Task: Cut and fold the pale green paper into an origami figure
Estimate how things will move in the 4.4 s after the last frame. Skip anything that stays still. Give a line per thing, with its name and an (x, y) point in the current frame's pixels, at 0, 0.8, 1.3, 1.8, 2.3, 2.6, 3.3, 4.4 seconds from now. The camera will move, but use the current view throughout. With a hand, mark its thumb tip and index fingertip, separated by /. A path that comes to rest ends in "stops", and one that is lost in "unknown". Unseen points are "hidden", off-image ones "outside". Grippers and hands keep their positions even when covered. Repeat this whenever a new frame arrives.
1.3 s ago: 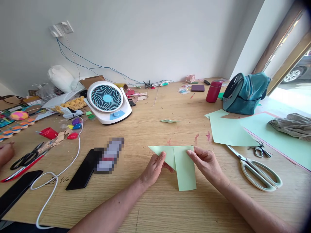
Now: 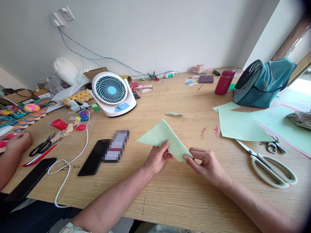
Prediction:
folded pale green paper: (165, 138) (159, 157) (158, 156) (167, 170) (185, 183) (187, 191) (186, 186) (187, 186)
left hand: (170, 141)/(171, 143) (163, 146)/(174, 161) (162, 148)/(173, 160) (180, 158)/(182, 157) (170, 144)/(178, 138) (181, 153)/(184, 151) (177, 149)/(181, 152) (178, 151)/(181, 153)
right hand: (185, 157)/(193, 168) (190, 160)/(180, 153) (189, 159)/(181, 151) (192, 147)/(187, 157) (187, 151)/(194, 163) (183, 160)/(190, 167) (181, 166)/(190, 172) (181, 162)/(191, 170)

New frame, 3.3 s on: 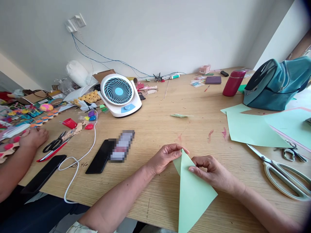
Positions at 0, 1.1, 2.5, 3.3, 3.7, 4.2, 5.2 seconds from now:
folded pale green paper: (192, 191) (194, 190) (175, 175) (176, 150) (178, 150) (179, 154) (187, 147)
left hand: (184, 152)/(188, 155) (185, 154)/(187, 156) (172, 138)/(169, 144) (178, 144)/(178, 144) (177, 144)/(178, 144) (180, 150)/(183, 146) (174, 142)/(185, 140)
right hand: (188, 169)/(196, 177) (188, 166)/(197, 174) (186, 165)/(197, 175) (189, 164)/(188, 161) (191, 162)/(188, 156) (195, 164)/(193, 150) (201, 146)/(199, 151)

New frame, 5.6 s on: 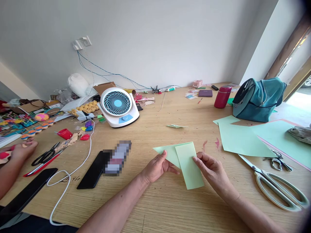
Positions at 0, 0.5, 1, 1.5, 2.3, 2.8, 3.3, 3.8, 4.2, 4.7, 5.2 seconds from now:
folded pale green paper: (184, 162) (188, 168) (190, 172) (182, 161) (182, 161) (184, 164) (188, 169) (170, 150) (184, 174) (184, 176) (162, 162)
left hand: (167, 150)/(180, 150) (174, 157)/(184, 163) (183, 166)/(187, 163) (182, 163)/(182, 163) (181, 163)/(182, 164) (183, 166)/(183, 166) (186, 171)/(186, 169) (173, 154)/(174, 155) (179, 170)/(185, 159) (182, 164)/(182, 164) (171, 155)/(170, 157)
right hand: (193, 158)/(195, 167) (191, 159)/(190, 162) (192, 159)/(192, 166) (186, 166)/(189, 170) (193, 161)/(198, 175) (195, 163)/(198, 175) (198, 158)/(199, 168) (194, 157)/(192, 153) (197, 156)/(190, 158) (195, 165)/(188, 164) (192, 168)/(185, 163)

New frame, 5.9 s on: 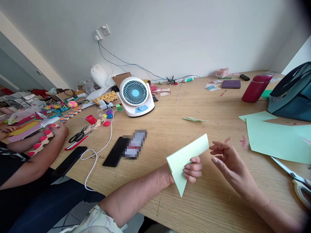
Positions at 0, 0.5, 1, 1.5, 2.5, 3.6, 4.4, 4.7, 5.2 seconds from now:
folded pale green paper: (183, 161) (199, 153) (195, 156) (195, 156) (199, 175) (184, 146) (182, 146) (184, 146) (184, 148)
large white-handled scissors: (300, 186) (300, 186) (300, 186) (300, 186) (300, 186) hidden (196, 197) (195, 194) (207, 189)
left hand: (201, 160)/(191, 162) (183, 136)/(196, 146) (188, 142)/(179, 154) (185, 141)/(192, 143) (201, 165)/(204, 167) (182, 140)/(186, 141) (180, 136)/(184, 140) (181, 137)/(187, 139) (185, 145)/(189, 143)
right hand: (213, 158)/(212, 145) (220, 150)/(215, 149) (216, 151)/(211, 153) (217, 152)/(211, 153) (217, 151)/(210, 147) unknown

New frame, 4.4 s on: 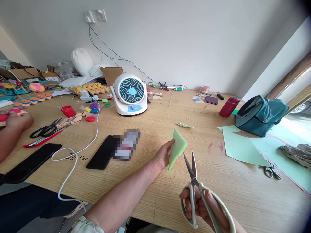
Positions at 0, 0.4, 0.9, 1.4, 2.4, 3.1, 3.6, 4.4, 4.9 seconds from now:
folded pale green paper: (177, 148) (179, 149) (181, 151) (183, 150) (183, 154) (183, 156) (184, 158) (186, 162) (182, 162)
large white-handled scissors: (199, 193) (198, 190) (205, 186) (212, 190) (210, 192) (209, 190) (207, 186) (209, 182) (206, 183)
left hand: (176, 139)/(179, 143) (177, 141)/(182, 143) (184, 147)/(185, 146) (183, 147)/(183, 146) (182, 149)/(185, 148) (184, 151)/(187, 151) (184, 152)/(186, 152) (187, 157)/(188, 157) (183, 148)/(186, 150)
right hand: (206, 192)/(183, 198) (202, 187)/(182, 196) (207, 182)/(187, 187) (213, 184)/(195, 194) (209, 188)/(194, 196) (206, 184)/(193, 196) (203, 181)/(193, 193) (204, 177)/(192, 188) (201, 179)/(191, 191)

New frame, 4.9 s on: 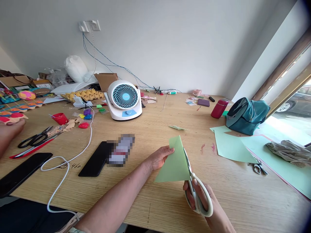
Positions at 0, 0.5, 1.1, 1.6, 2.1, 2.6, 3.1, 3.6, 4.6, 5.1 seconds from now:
folded pale green paper: (175, 164) (175, 167) (175, 168) (174, 177) (174, 179) (174, 180) (175, 182) (175, 184) (175, 180) (175, 178)
large white-handled scissors: (194, 182) (193, 181) (193, 181) (192, 182) (192, 183) (192, 183) (192, 181) (203, 177) (218, 170) (221, 165)
left hand: (175, 150)/(179, 152) (177, 152)/(180, 153) (177, 153)/(181, 153) (175, 152)/(177, 155) (177, 152)/(177, 156) (177, 152)/(177, 157) (178, 154)/(177, 159) (179, 155)/(177, 160) (178, 154)/(177, 157) (178, 154)/(177, 153)

